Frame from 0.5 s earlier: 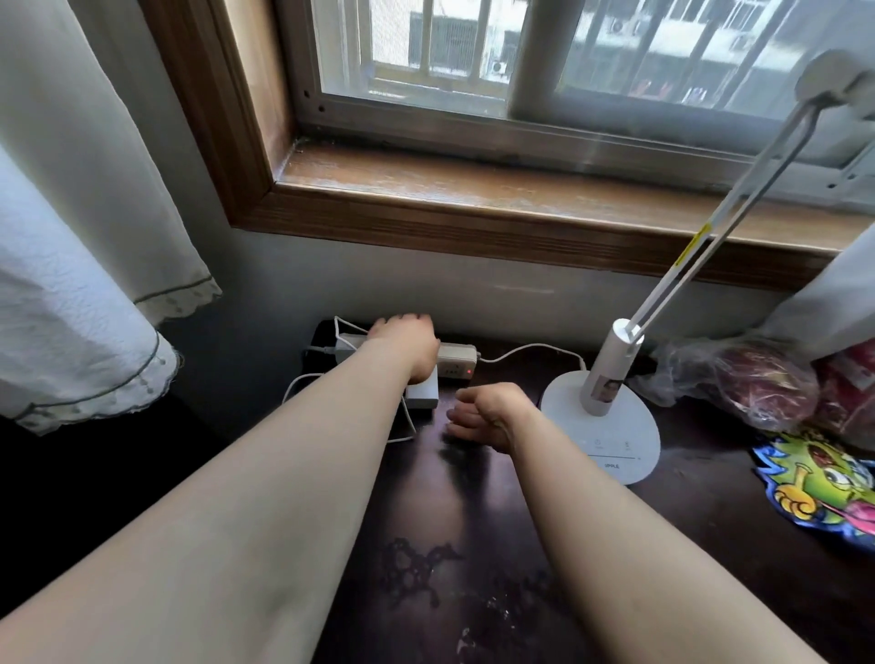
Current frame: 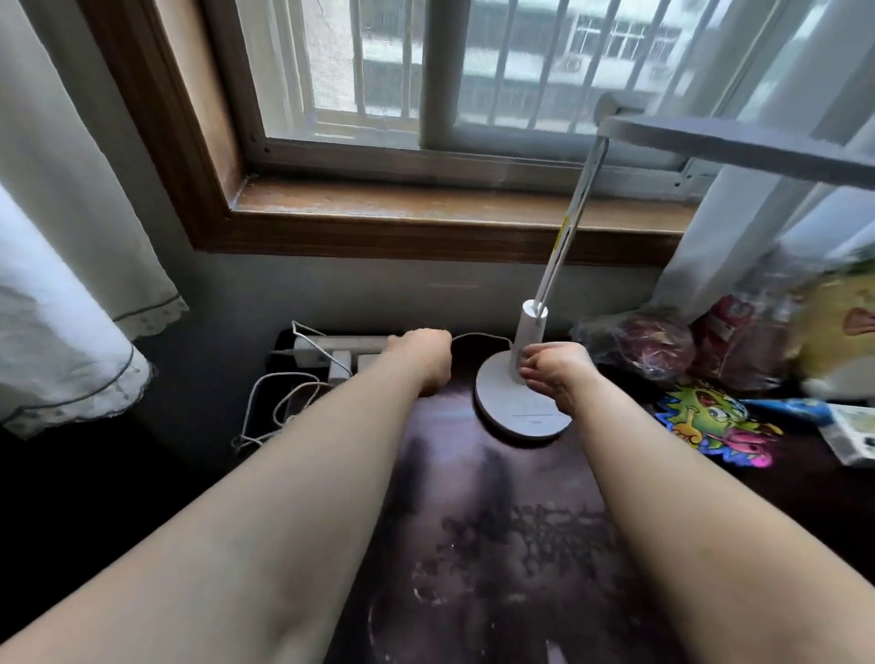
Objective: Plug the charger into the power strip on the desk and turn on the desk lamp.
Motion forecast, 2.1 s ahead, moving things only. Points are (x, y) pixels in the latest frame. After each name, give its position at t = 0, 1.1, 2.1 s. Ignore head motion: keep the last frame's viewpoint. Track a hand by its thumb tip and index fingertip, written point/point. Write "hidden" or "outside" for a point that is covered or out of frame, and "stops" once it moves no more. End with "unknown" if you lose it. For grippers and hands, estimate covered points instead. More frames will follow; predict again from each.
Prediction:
left hand: (437, 352)/(437, 352) (484, 427)/(490, 425) (475, 412)/(470, 399)
right hand: (532, 362)/(515, 351) (543, 437)/(519, 419) (562, 438)/(535, 405)

